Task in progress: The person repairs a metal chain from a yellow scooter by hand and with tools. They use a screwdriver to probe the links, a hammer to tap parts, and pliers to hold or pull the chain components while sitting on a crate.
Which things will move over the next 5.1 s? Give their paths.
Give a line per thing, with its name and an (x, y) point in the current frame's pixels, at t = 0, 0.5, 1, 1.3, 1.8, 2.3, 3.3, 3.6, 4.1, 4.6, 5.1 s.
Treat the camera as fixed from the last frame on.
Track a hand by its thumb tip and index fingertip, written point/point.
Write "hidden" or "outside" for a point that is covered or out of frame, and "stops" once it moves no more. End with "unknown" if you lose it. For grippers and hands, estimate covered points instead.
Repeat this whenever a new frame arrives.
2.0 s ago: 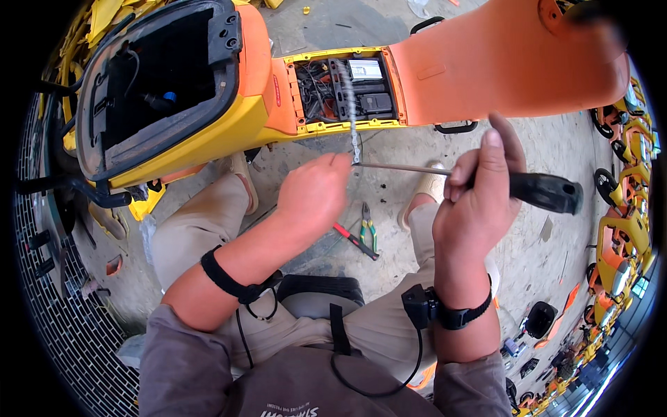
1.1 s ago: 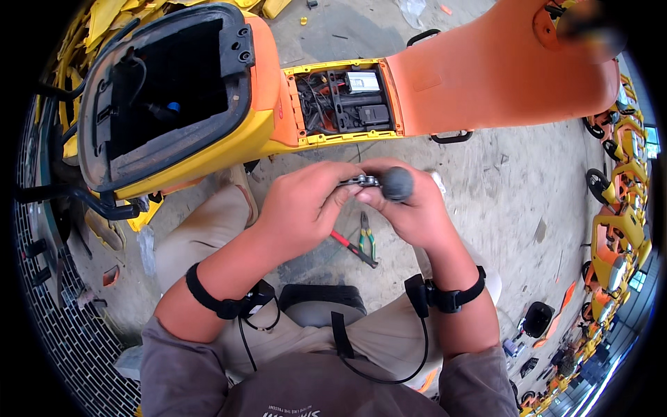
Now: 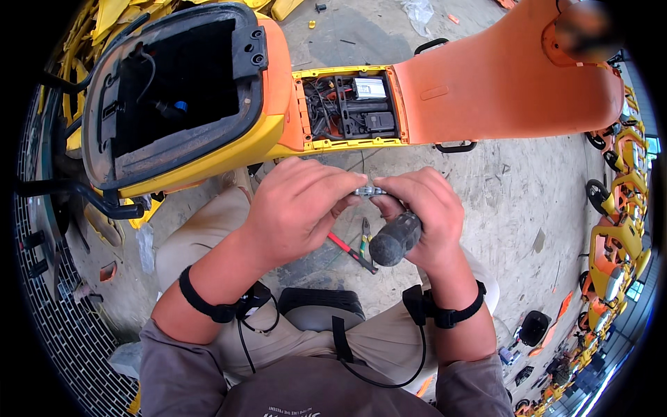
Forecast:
silver metal chain: (368, 192) (359, 190) (360, 189) (356, 186) (350, 191) (336, 172) (315, 175) (307, 183) (309, 181) (311, 184) (336, 183)
long black-handled screwdriver: (396, 236) (406, 197) (409, 193) (403, 189) (389, 173) (390, 135) (393, 211) (393, 224) stops
green and yellow pliers: (366, 240) (366, 240) (366, 240) (366, 240) (366, 240) (366, 240) (366, 240) (363, 238) (359, 232) (349, 238) (316, 314)
left hand: (348, 201)/(362, 182) (344, 195)/(354, 181) (348, 196)/(352, 184) (348, 193)/(350, 183) (348, 202)/(337, 208) (328, 188)/(337, 201) (312, 188)/(321, 202) (304, 195)/(309, 211) (305, 192)/(303, 205) (308, 192)/(306, 194) (327, 202)/(332, 180)
right hand: (377, 198)/(382, 182) (367, 205)/(370, 189) (371, 187)/(368, 189) (365, 184)/(369, 187) (358, 183)/(363, 185) (373, 136)/(384, 125) (359, 245)/(361, 244) (371, 254)/(377, 250) (359, 247)/(371, 242) (351, 246)/(356, 241) (359, 279)/(339, 240)

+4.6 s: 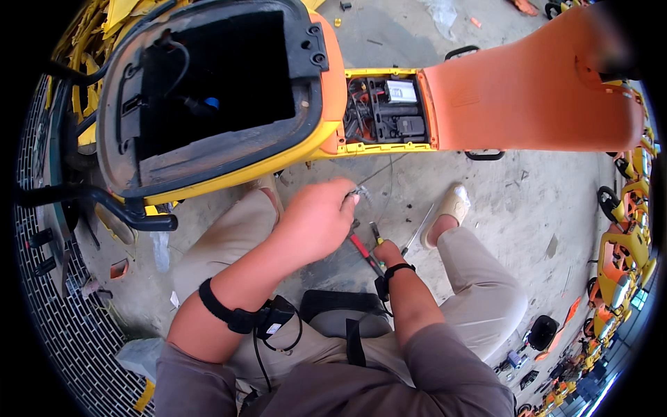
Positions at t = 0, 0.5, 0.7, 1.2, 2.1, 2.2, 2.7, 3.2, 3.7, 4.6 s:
silver metal chain: (357, 192) (390, 194) (394, 202) (375, 166) (387, 189) (387, 190) (388, 186) (387, 189) (389, 189) (379, 187)
green and yellow pliers: (379, 242) outside outside outside (491, 384) (488, 384) (490, 397) (494, 410) (478, 388) (470, 322)
left hand: (355, 200)/(351, 201) (381, 213)/(384, 190) (387, 220)/(393, 194) (373, 191)/(375, 166) (373, 205)/(384, 180) (372, 205)/(383, 181) (362, 204)/(382, 180) (357, 204)/(383, 181) (360, 202)/(385, 181) (349, 213)/(372, 184)
right hand: (375, 248)/(380, 243) (400, 286)/(380, 247) (392, 288)/(374, 249) (381, 277)/(363, 238) (387, 262)/(378, 231) (387, 261)/(378, 232) (390, 264)/(378, 238) (392, 272)/(376, 237) (386, 259)/(375, 237) (400, 239)/(402, 220)

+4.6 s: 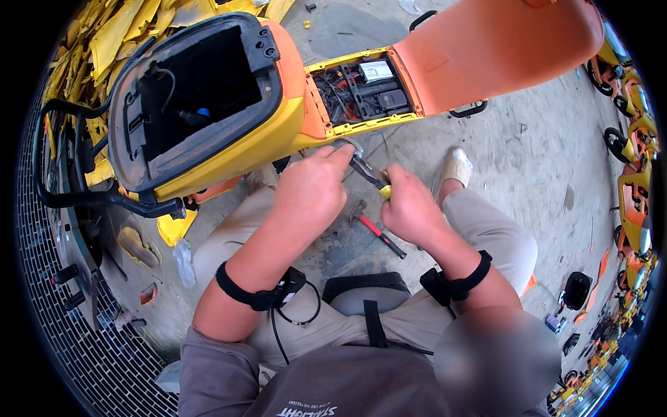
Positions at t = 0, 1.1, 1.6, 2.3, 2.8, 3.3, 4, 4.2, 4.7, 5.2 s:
silver metal chain: (354, 149) (370, 153) (381, 152) (377, 152) (372, 159) (364, 167) (358, 166) (365, 159) (368, 151) (374, 149)
green and yellow pliers: (384, 189) (399, 209) (401, 210) (398, 205) (397, 200) (396, 199) (409, 192) (399, 197) (398, 197) (396, 201)
left hand: (331, 177)/(347, 147) (361, 167)/(369, 158) (364, 173)/(375, 151) (361, 171)/(368, 151) (352, 178)/(363, 158) (348, 184)/(354, 169) (350, 174)/(354, 179) (356, 166)/(365, 170) (371, 161)/(368, 154) (367, 162)/(369, 150)
right hand: (391, 199)/(390, 181) (406, 233)/(388, 209) (407, 234)/(388, 210) (398, 227)/(385, 205) (403, 209)/(395, 187) (388, 206)/(401, 186) (410, 210)/(394, 186) (405, 217)/(386, 188) (403, 214)/(394, 180) (398, 223)/(380, 194)

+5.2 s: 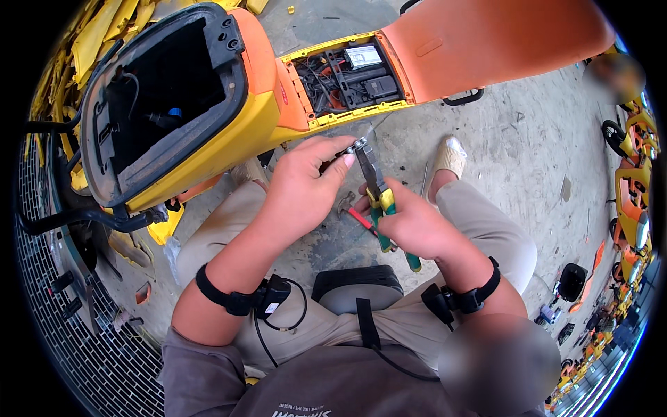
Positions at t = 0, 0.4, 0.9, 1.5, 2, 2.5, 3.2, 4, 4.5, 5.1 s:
silver metal chain: (356, 146) (357, 149) (360, 148) (340, 133) (352, 149) (356, 149) (334, 139) (346, 148) (352, 149) (351, 167)
green and yellow pliers: (382, 201) (384, 203) (384, 201) (391, 195) (380, 205) (380, 202) (372, 212) (373, 208) (377, 204) (384, 211)
left hand: (348, 161)/(351, 146) (347, 162)/(353, 147) (348, 162)/(354, 146) (327, 153)/(333, 138) (341, 163)/(346, 147) (343, 164)/(347, 148) (313, 144)/(324, 146) (328, 155)/(338, 156) (333, 157)/(340, 158) (328, 173)/(333, 175)
right hand: (384, 225)/(365, 192) (385, 226)/(367, 200) (387, 221)/(370, 202) (401, 210)/(387, 195) (382, 226)/(361, 200) (385, 222)/(368, 203) (376, 230)/(356, 209) (379, 230)/(354, 202) (371, 217)/(360, 202) (383, 218)/(371, 203)

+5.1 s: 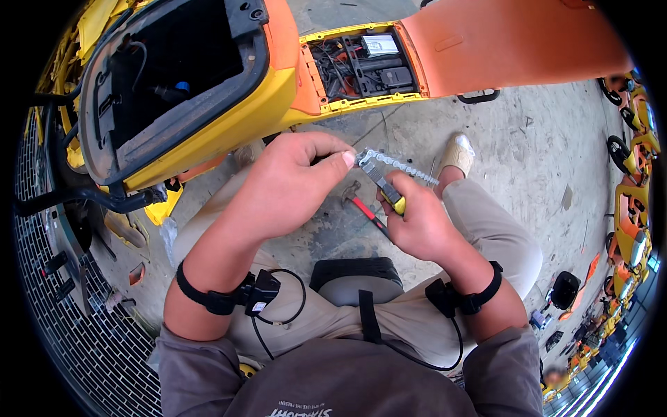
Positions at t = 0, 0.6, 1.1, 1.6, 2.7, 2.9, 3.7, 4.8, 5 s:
silver metal chain: (372, 155) (372, 186) (371, 217) (366, 220) (377, 156) (375, 155) (386, 138) (470, 95) (475, 88)
short silver chain piece: hidden hidden hidden hidden hidden hidden (425, 132) (358, 167) (356, 188)
green and yellow pliers: (397, 203) (403, 218) (403, 236) (404, 238) (389, 202) (388, 203) (396, 189) (458, 162) (462, 155)
left hand: (349, 159)/(352, 162) (352, 192)/(351, 194) (345, 229)/(347, 228) (342, 233)/(345, 231) (364, 175)/(361, 165) (363, 171)/(360, 160) (371, 168)/(370, 150) (338, 161)/(335, 154) (334, 163)/(334, 163)
right hand: (396, 211)/(385, 194) (406, 225)/(390, 199) (413, 238)/(395, 219) (413, 240)/(397, 223) (391, 225)/(373, 192) (390, 225)/(373, 192) (394, 207)/(382, 176) (447, 182)/(441, 143) (452, 174)/(447, 137)

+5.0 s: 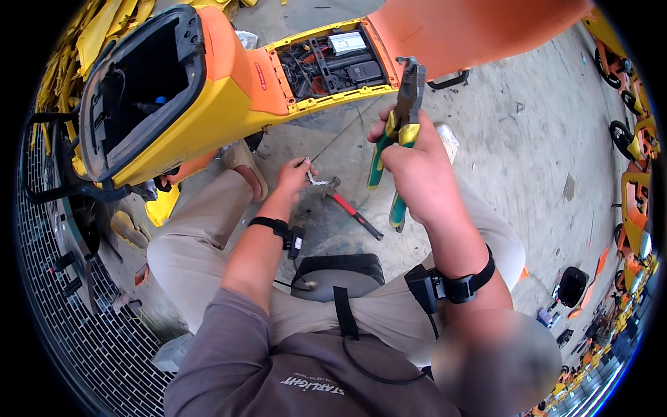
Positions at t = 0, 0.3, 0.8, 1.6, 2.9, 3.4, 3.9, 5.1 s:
silver metal chain: (405, 63) (372, 70) (308, 89) (261, 117) (288, 104) (286, 124) (297, 111) (308, 116)
short silver chain piece: (315, 180) (322, 164) stops
green and yellow pliers: (400, 133) (376, 143) (347, 162) (304, 173) (330, 142) (367, 103) (356, 111) (356, 108)
left hand: (310, 161)/(312, 161) (300, 175)/(297, 177) (288, 145)/(284, 105) (246, 138)/(271, 105) (201, 80)/(219, 78) (249, 93)/(249, 83) (282, 109)/(287, 90) (292, 124)/(290, 110)
right hand: (390, 155)/(384, 117) (372, 163)/(362, 129) (352, 195)/(319, 156) (311, 203)/(276, 177) (327, 118)/(311, 107) (332, 82)/(345, 67) (306, 109)/(311, 93) (318, 110)/(318, 98)

